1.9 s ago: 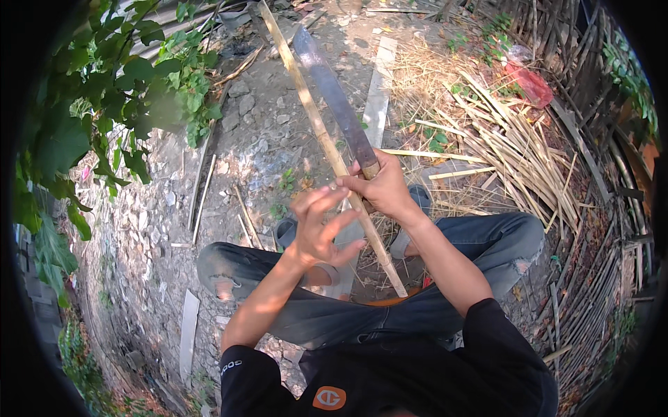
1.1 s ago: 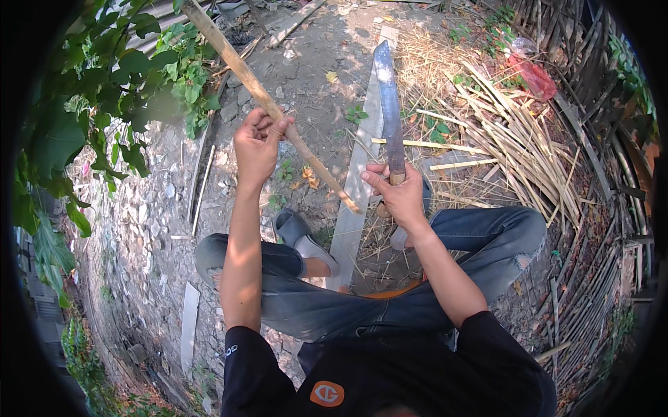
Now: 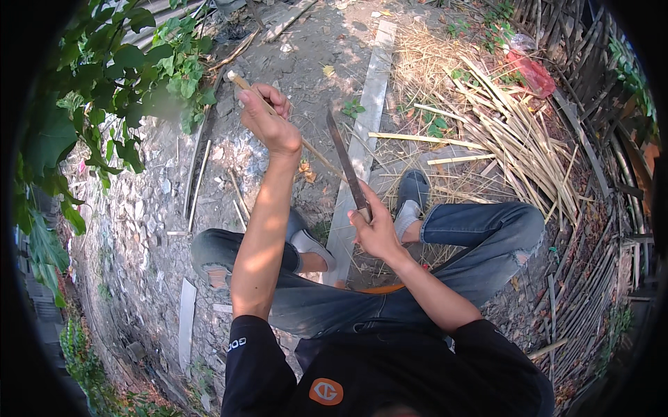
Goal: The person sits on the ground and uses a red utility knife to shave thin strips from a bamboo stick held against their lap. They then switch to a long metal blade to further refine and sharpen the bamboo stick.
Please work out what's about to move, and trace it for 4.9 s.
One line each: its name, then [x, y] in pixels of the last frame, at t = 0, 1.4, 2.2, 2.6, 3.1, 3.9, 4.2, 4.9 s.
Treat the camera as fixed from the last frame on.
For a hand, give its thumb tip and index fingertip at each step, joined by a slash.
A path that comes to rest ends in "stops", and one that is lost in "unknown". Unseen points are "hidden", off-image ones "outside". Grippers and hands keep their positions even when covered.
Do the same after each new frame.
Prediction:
bamboo stick: [292, 133] [312, 140] [315, 129] [306, 139] [307, 138] [308, 135] [316, 129] [291, 137]
long metal machete with wooden handle: [348, 167] [352, 152] [385, 164] [376, 127] [363, 152] [367, 130] [366, 203] [365, 176]
left hand: [239, 90]/[276, 101] [261, 71]/[288, 94] [281, 63]/[301, 90] [256, 73]/[281, 95] [246, 86]/[276, 107] [250, 84]/[278, 104] [262, 71]/[287, 92] [227, 90]/[260, 107]
right hand: [355, 210]/[359, 183] [369, 194]/[363, 182] [379, 213]/[375, 194] [377, 193]/[372, 179] [372, 191]/[367, 192] [371, 178]/[364, 174] [373, 210]/[372, 209] [371, 206]/[368, 211]

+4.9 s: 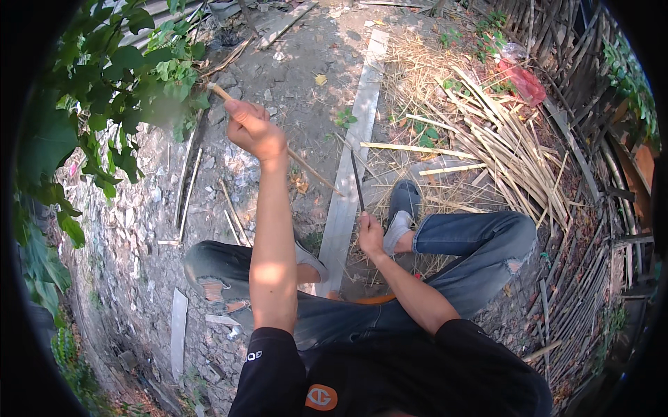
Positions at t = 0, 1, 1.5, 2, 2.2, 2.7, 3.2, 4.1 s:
bamboo stick: [287, 150] [308, 138] [292, 148] [309, 150] [312, 142] [320, 145] [313, 154] [321, 149]
long metal machete with wooden handle: [358, 186] [385, 132] [466, 138] [406, 103] [343, 189] [358, 201] [347, 186] [349, 189]
left hand: [223, 101]/[255, 118] [251, 90]/[288, 112] [233, 102]/[265, 122] [261, 94]/[291, 119] [277, 91]/[306, 118] [273, 90]/[302, 115] [262, 98]/[292, 120] [273, 93]/[301, 116]
right hand: [364, 216]/[361, 221] [395, 201]/[374, 198] [399, 201]/[378, 192] [393, 190]/[372, 189] [363, 220]/[359, 224] [363, 221]/[361, 230] [361, 215]/[357, 227] [372, 219]/[366, 220]

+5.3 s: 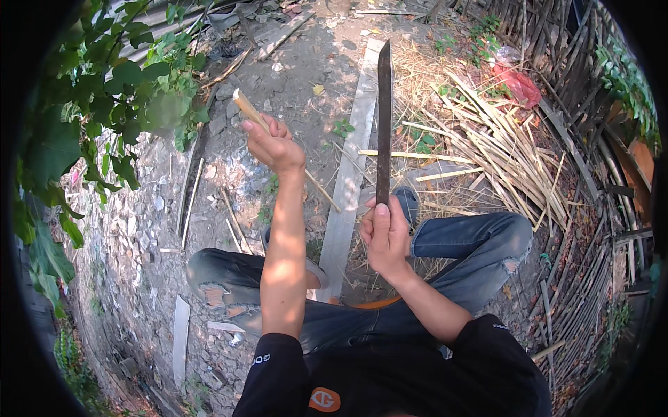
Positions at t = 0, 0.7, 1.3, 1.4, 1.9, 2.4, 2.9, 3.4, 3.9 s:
bamboo stick: [297, 163] [301, 162] [291, 166] [292, 166] [287, 164] [286, 164] [262, 178] [272, 169] [274, 170]
long metal machete with wooden handle: [384, 136] [362, 217] [360, 171] [374, 157] [361, 167] [315, 193] [309, 177] [329, 170] [337, 185]
left hand: [237, 122]/[272, 128] [249, 118]/[284, 126] [232, 130]/[265, 135] [232, 128]/[265, 133] [225, 130]/[257, 133] [221, 133]/[253, 138] [184, 159]/[213, 160] [202, 144]/[232, 145] [207, 144]/[240, 147]
right hand: [375, 210]/[366, 213] [361, 235]/[358, 243] [363, 221]/[358, 228] [362, 223]/[356, 224] [354, 219]/[351, 225] [325, 233]/[328, 240] [316, 233]/[316, 236] [333, 226]/[331, 234] [338, 225]/[337, 233]

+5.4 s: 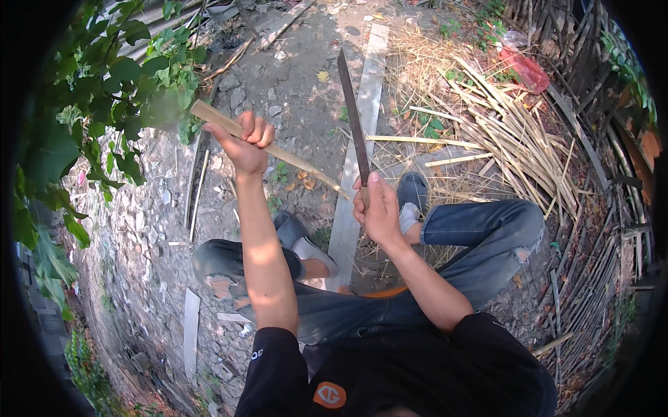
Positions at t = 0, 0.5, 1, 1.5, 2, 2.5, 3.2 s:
bamboo stick: [278, 152] [274, 152] [276, 159] [288, 151] [303, 144] [299, 145] [296, 150]
long metal machete with wooden handle: [355, 125] [355, 183] [331, 192] [404, 115] [357, 177] [373, 142] [381, 150]
left hand: [198, 128]/[243, 138] [209, 131]/[253, 139] [210, 140]/[252, 138] [238, 123]/[272, 130] [271, 113]/[297, 125] [259, 115]/[288, 124] [250, 122]/[278, 128]
right hand: [372, 177]/[358, 192] [364, 205]/[357, 202] [334, 213]/[339, 196] [393, 171]/[409, 140] [378, 210]/[376, 186] [394, 192]/[389, 168] [387, 210]/[372, 207]

